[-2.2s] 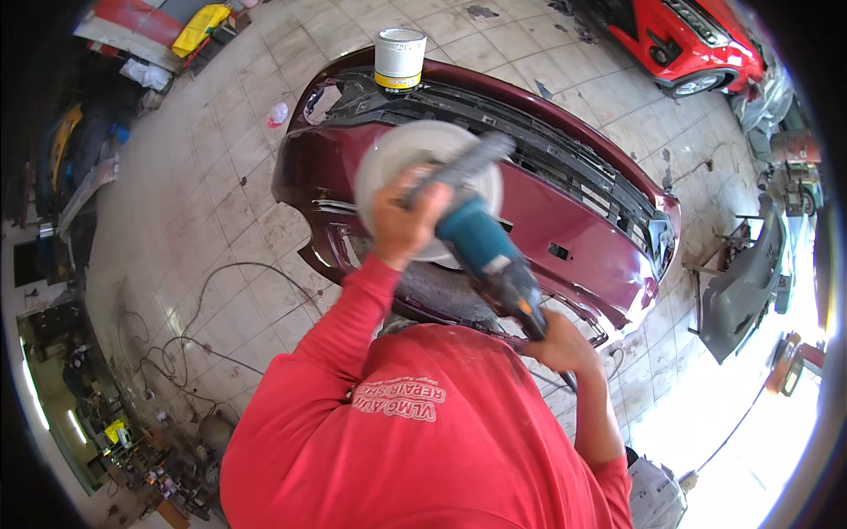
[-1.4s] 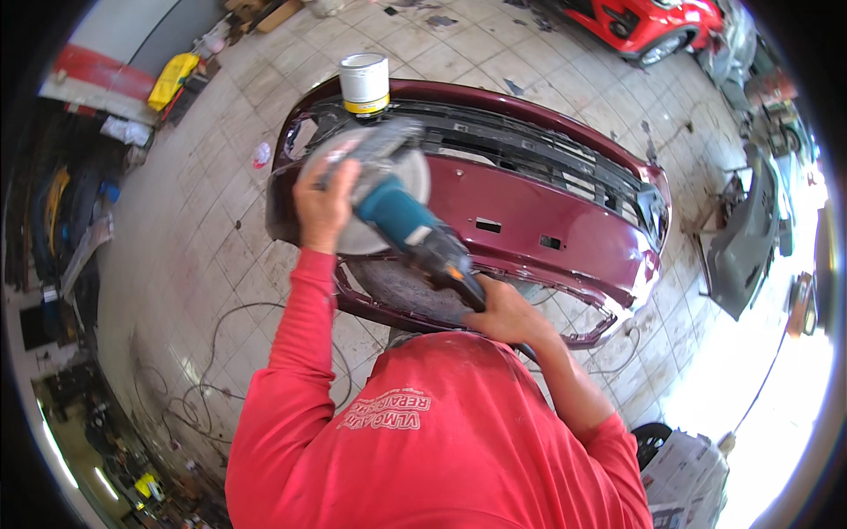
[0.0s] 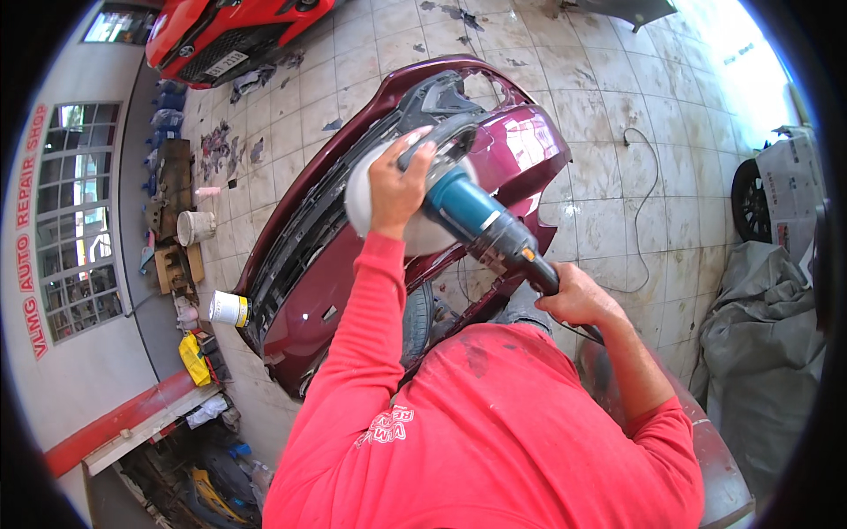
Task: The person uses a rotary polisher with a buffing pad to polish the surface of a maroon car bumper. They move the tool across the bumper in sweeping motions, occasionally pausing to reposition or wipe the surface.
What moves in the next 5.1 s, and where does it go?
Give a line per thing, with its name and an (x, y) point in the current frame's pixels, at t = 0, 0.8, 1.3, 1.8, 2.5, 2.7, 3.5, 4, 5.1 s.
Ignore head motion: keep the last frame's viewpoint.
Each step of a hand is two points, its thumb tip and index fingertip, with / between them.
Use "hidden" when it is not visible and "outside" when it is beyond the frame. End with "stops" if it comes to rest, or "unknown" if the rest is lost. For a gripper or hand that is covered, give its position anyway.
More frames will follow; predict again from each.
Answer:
teal rotary polisher with white buffing pad: (454, 200) (513, 197) (439, 264) (530, 231) (390, 324) (337, 361) (335, 339) (321, 374) (297, 379)
left hand: (428, 145)/(427, 131) (501, 144)/(498, 131) (409, 234)/(394, 207) (541, 207)/(535, 171) (355, 321)/(334, 297) (304, 365)/(285, 348) (293, 344)/(285, 326) (287, 373)/(279, 357) (264, 375)/(262, 359)
right hand: (542, 305)/(540, 287) (576, 314)/(569, 295) (541, 328)/(533, 312) (594, 327)/(588, 316) (489, 372)/(491, 351) (438, 384)/(435, 364) (443, 369)/(444, 344) (404, 420)/(409, 397) (380, 422)/(382, 408)

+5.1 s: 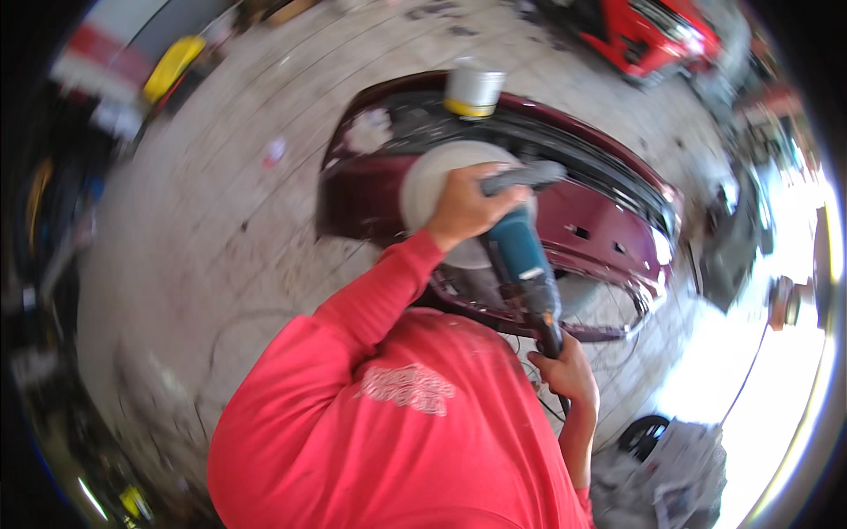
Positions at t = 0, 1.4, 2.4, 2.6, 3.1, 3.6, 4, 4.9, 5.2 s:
teal rotary polisher with white buffing pad: (510, 234) (530, 254) (475, 210) (553, 218) (650, 239) (608, 185) (683, 240) (473, 237) (407, 237)
left hand: (524, 193)/(516, 176) (553, 209)/(548, 194) (453, 148)/(442, 142) (548, 162)/(535, 153) (667, 202)/(658, 192) (583, 125)/(562, 111) (688, 206)/(684, 201) (457, 194)/(458, 168) (361, 204)/(365, 186)
right hand: (532, 355)/(540, 342) (531, 370)/(535, 353) (504, 311)/(515, 307) (565, 317)/(567, 315) (662, 344)/(654, 334) (659, 301)/(645, 290) (685, 340)/(679, 332) (469, 346)/(477, 334) (427, 344)/(440, 331)

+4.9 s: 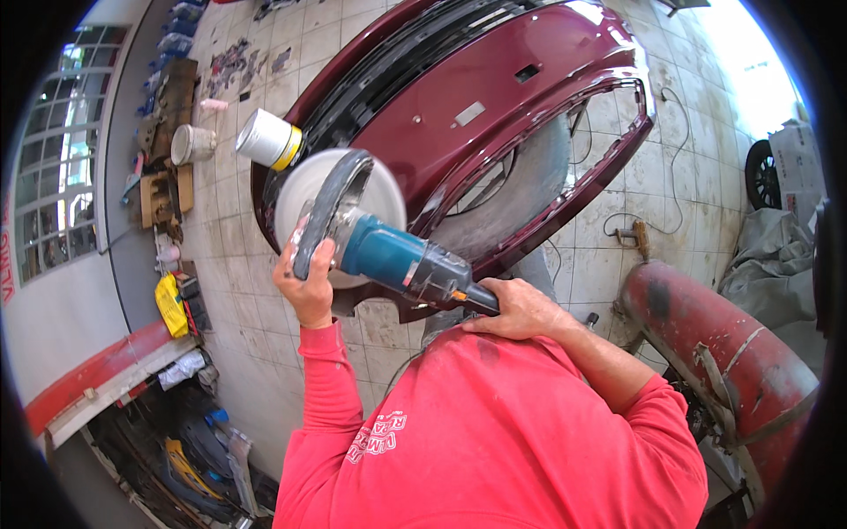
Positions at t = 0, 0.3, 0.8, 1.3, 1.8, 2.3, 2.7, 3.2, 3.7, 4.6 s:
teal rotary polisher with white buffing pad: (375, 249) (347, 292) (446, 216) (349, 304) (343, 301) (340, 302) (328, 312) (344, 294) (329, 328) (369, 272)
left hand: (322, 244)/(307, 222) (299, 307)/(293, 291) (441, 179)/(438, 153) (341, 344)/(343, 318) (356, 364)/(375, 348) (360, 347)/(381, 333) (341, 369)/(356, 352) (369, 338)/(389, 318) (337, 376)/(353, 362) (421, 300)/(433, 267)
right hand: (468, 326)/(480, 297) (440, 348)/(452, 321) (474, 316)/(498, 316) (369, 356)/(381, 344) (320, 361)/(323, 351) (312, 337)/(313, 325) (306, 361)/(309, 355) (315, 334)/(317, 319) (316, 369)/(317, 359) (320, 321)/(324, 307)

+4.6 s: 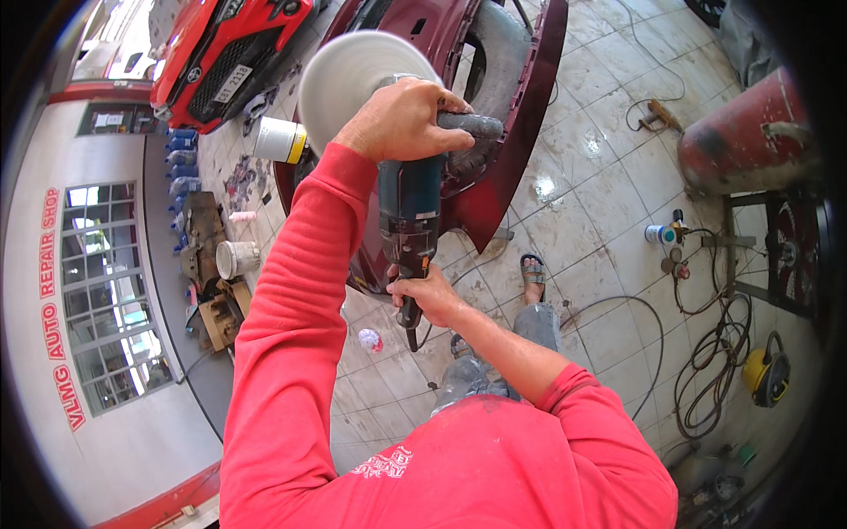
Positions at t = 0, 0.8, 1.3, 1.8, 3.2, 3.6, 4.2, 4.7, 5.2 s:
teal rotary polisher with white buffing pad: (408, 175) (403, 139) (406, 270) (439, 267) (432, 282) (454, 269) (412, 255) (414, 213) (417, 170)
left hand: (462, 142)/(457, 115) (465, 105)/(460, 83) (440, 313)/(453, 282) (471, 316)/(490, 285) (466, 332)/(486, 301) (484, 323)/(504, 291) (463, 291)/(462, 261) (477, 222)/(459, 202) (495, 157)/(473, 143)
right hand: (389, 288)/(390, 275) (363, 267)/(363, 254) (399, 371)/(402, 364) (424, 362)/(428, 356) (430, 369)/(432, 362) (443, 363)/(445, 355) (406, 362)/(402, 345) (409, 344)/(401, 325) (412, 322)/(393, 300)

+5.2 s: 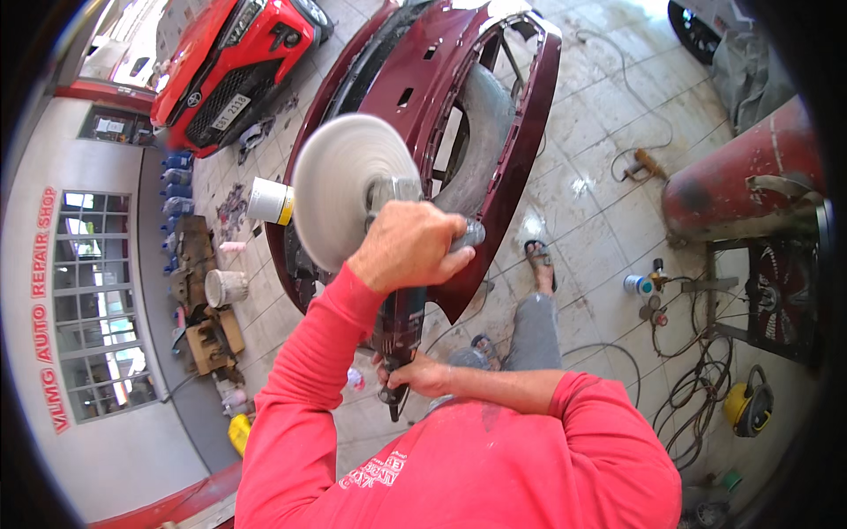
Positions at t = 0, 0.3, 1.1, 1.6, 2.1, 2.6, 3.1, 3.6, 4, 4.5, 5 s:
teal rotary polisher with white buffing pad: (397, 251) (417, 164) (414, 185) (441, 128) (484, 38) (504, 21) (469, 60) (502, 22) (521, 9) (495, 23) (473, 25)
left hand: (467, 253)/(449, 236) (496, 154)/(482, 136) (488, 164)/(476, 147) (514, 106)/(500, 93) (546, 27)/(533, 23) (553, 14)/(539, 10) (530, 33)/(520, 27) (553, 10)/(542, 8) (560, 4)/(546, 3) outside outside
right hand: (389, 383)/(373, 362) (394, 327)/(375, 304) (408, 342)/(387, 319) (427, 286)/(404, 265) (456, 136)/(431, 127) (467, 86)/(449, 81) (447, 181)/(426, 168) (474, 87)/(454, 83) (499, 47)/(485, 51) (476, 91)/(464, 94) (473, 91)/(463, 116)

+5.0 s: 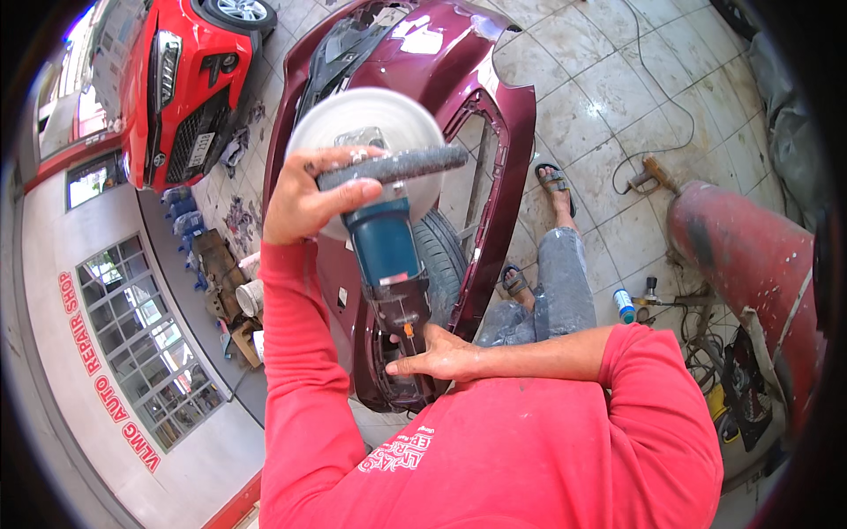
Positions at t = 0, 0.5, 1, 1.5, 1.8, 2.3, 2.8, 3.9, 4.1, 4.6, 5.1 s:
teal rotary polisher with white buffing pad: (380, 230) (426, 72) (382, 139) (382, 234) (418, 150) (398, 271) (409, 278) (406, 466) (458, 450) (512, 392) (452, 415)
left hand: (373, 189)/(376, 157) (415, 2)/(411, 15) (320, 101)/(321, 92) (312, 197)/(313, 188) (374, 97)/(369, 94) (345, 266)/(328, 244) (373, 270)/(348, 243) (391, 492)/(380, 484) (445, 474)/(437, 470) (499, 436)/(485, 431) (441, 447)/(431, 443)
right hand: (388, 366)/(394, 338) (410, 220)/(425, 213) (452, 282)/(464, 268) (490, 326)/(506, 286) (502, 272)/(512, 251) (503, 327)/(504, 298) (498, 338)/(499, 307) (473, 439)/(465, 424) (518, 416)/(504, 403) (571, 382)/(569, 363) (498, 414)/(491, 398)

